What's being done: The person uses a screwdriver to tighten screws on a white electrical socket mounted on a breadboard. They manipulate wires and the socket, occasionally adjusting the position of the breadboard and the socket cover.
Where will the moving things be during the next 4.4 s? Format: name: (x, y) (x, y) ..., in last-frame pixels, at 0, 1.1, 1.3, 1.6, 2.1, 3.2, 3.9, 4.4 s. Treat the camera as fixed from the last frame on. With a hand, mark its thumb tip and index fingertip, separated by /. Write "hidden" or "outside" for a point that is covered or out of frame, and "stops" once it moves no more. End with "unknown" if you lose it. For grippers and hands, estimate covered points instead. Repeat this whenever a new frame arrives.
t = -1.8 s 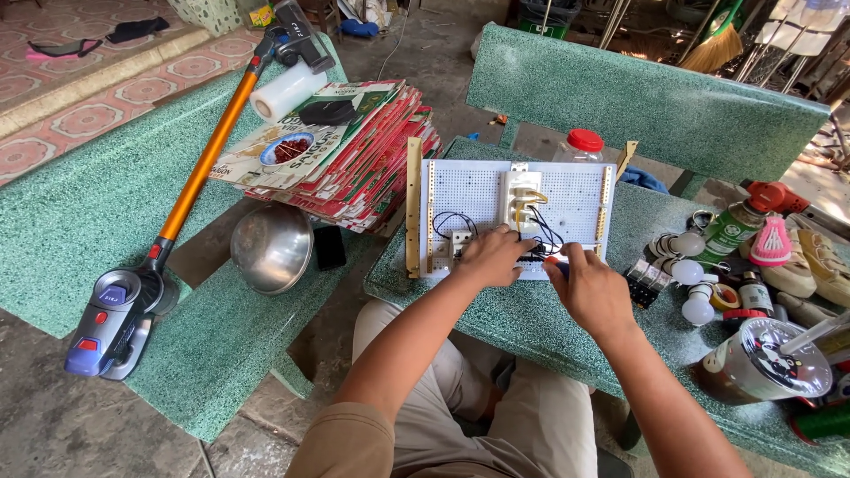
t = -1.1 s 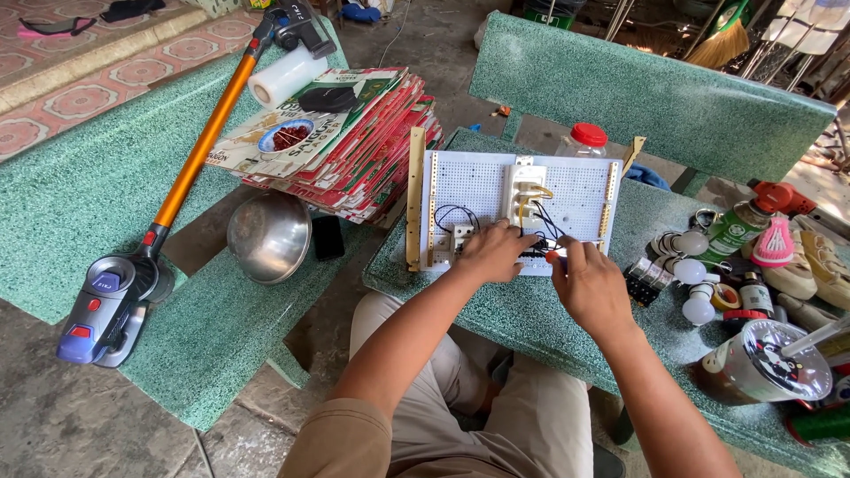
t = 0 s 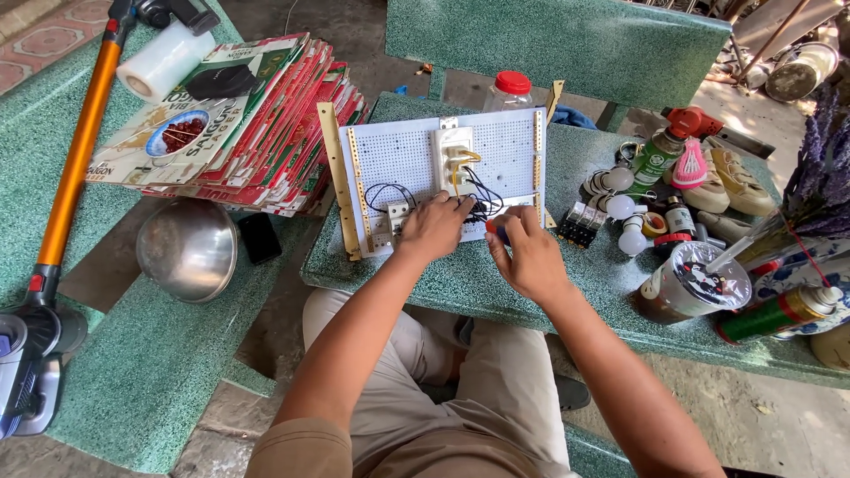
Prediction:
right hand: (494, 234)/(498, 226) (503, 236)/(499, 233) (491, 240)/(497, 237) (494, 242)/(499, 241) (507, 240)/(499, 232) (510, 233)/(506, 210) stops

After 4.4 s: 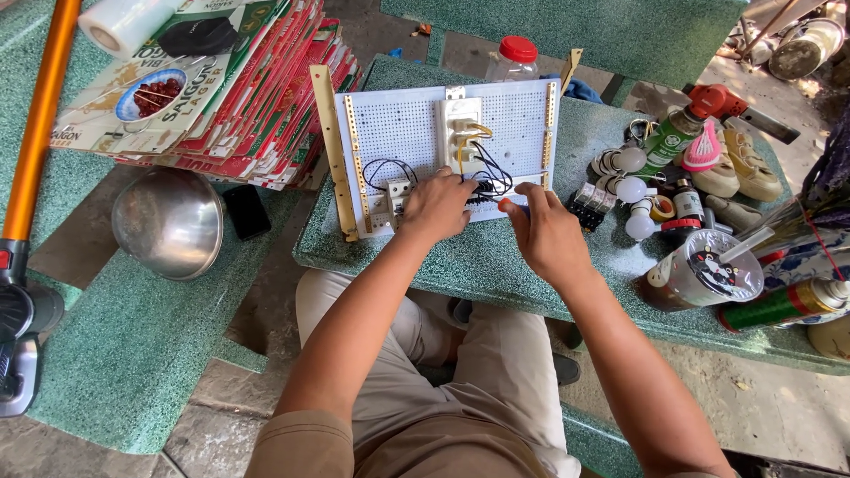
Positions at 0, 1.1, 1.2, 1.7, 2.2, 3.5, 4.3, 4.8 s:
orange and blue screwdriver: (509, 207) (510, 206) (517, 210) (577, 258) stops
white perforated board with socket: (449, 153) (449, 153) (449, 153) (449, 153) (468, 167) (446, 164) stops
plug with yellow wires: (465, 126) (465, 126) (465, 126) (465, 126) (465, 126) (466, 135) (468, 137) (466, 145)
left hand: (468, 216)/(469, 191) (466, 216)/(466, 194) (466, 216)/(466, 196) (468, 223)/(473, 202) (478, 167)/(482, 127) (464, 135)/(469, 130) (465, 152)/(481, 138) (458, 153)/(479, 146)
right hand: (509, 207)/(519, 189) (511, 204)/(516, 200) (533, 204)/(531, 207) (594, 252)/(586, 257) (590, 257)/(582, 264) (584, 257)/(579, 262) stops

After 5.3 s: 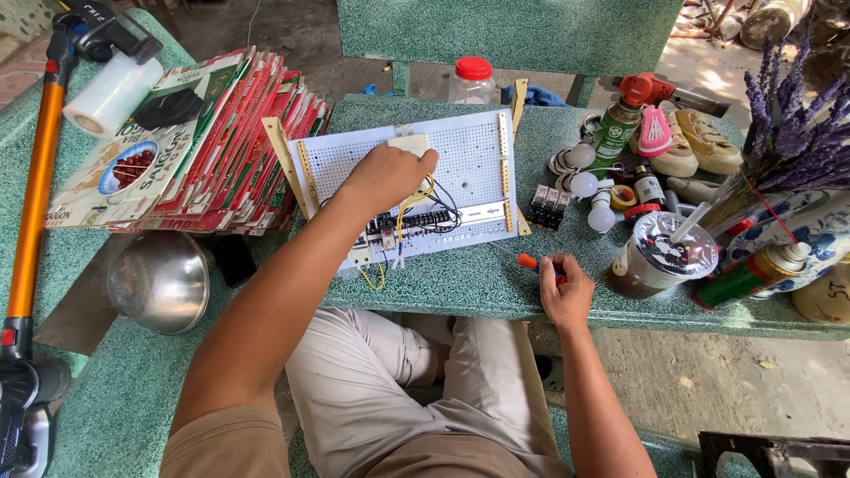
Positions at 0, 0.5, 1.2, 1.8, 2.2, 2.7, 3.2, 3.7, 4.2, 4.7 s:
orange and blue screwdriver: (533, 263) (530, 262) (529, 264) (545, 265) (560, 259) (547, 264) (538, 257) stops
plug with yellow wires: (420, 165) (400, 153) (408, 196) (422, 185) (399, 287) (472, 327) (651, 414) outside outside outside
plug with black wires: (418, 186) (418, 186) (416, 188) (438, 176) (405, 298) (482, 327) (663, 418) (666, 476) outside outside
left hand: (415, 176)/(418, 167) (407, 165)/(412, 157) (407, 192)/(427, 188) (447, 179)/(453, 164) (401, 257)/(411, 273) (494, 336)/(493, 326) (666, 409)/(656, 402) outside outside outside
right hand: (548, 259)/(544, 265) (546, 259)/(543, 264) (543, 262)/(542, 266) (565, 262)/(562, 266) (571, 258)/(573, 262) (551, 274)/(557, 280) (684, 453)/(672, 420) outside outside outside

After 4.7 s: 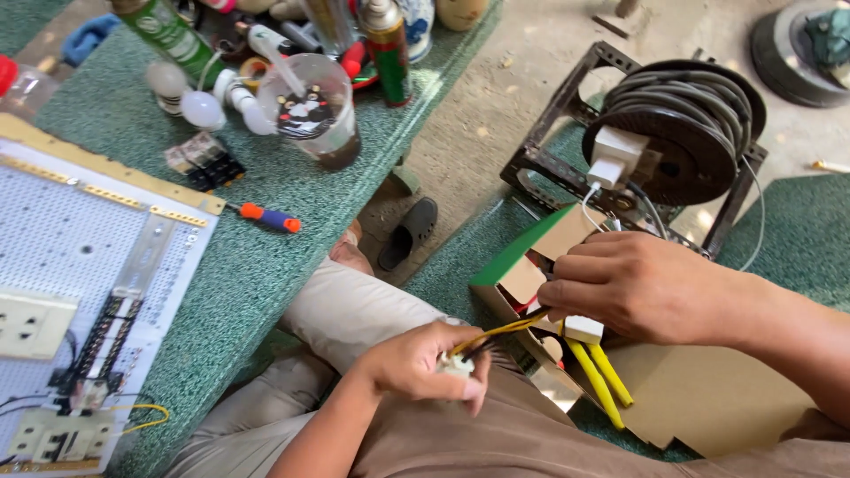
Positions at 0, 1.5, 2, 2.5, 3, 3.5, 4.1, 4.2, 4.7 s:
white socket cover frame: (27, 325) (27, 325) (27, 325) (27, 325) (27, 325) (27, 325) outside outside (10, 289)
plug with yellow wires: (456, 361) hidden hidden hidden (223, 68) stops
left hand: (482, 392)/(477, 383) (255, 355)/(280, 338) (261, 351)/(284, 333) (273, 343)/(295, 327) (296, 340)/(303, 346) (45, 358)/outside (29, 312)/(42, 308) (36, 307)/(46, 303) (51, 289)/(75, 261)

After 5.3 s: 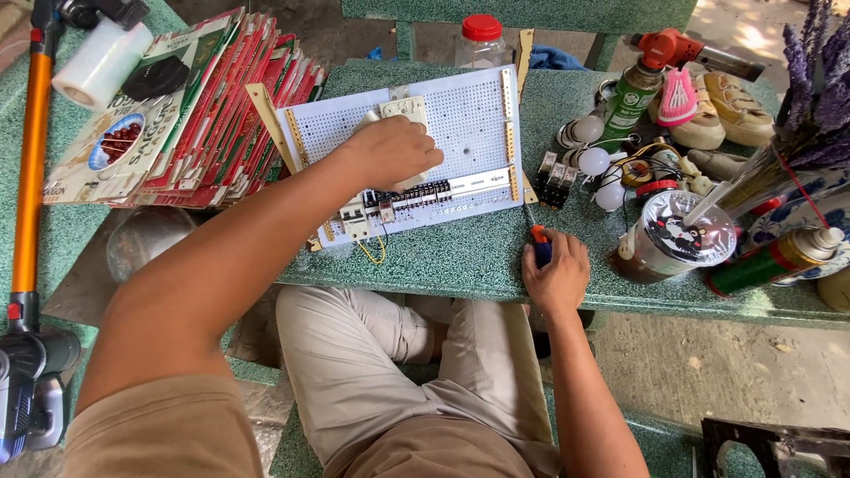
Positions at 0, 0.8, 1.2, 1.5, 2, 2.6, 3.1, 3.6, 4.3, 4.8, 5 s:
orange and blue screwdriver: (541, 242) (545, 241) (553, 238) (565, 240) (467, 188) (438, 173) hidden hidden hidden hidden hidden
white socket cover frame: (392, 149) (482, 261) (474, 259) stops
left hand: (409, 172)/(422, 162) (490, 238)/(488, 229) (442, 163)/(441, 142) (408, 180)/(398, 106) (412, 177)/(395, 102) (415, 170)/(395, 105) stops
right hand: (530, 248)/(545, 233) (540, 248)/(546, 233) (552, 241)/(556, 233) (571, 238)/(584, 234) (462, 190)/(463, 181) (427, 175)/(424, 172) (400, 185)/(401, 177) (416, 186)/(407, 171) (411, 186)/(404, 168) (420, 183)/(399, 163) (414, 186)/(399, 167)

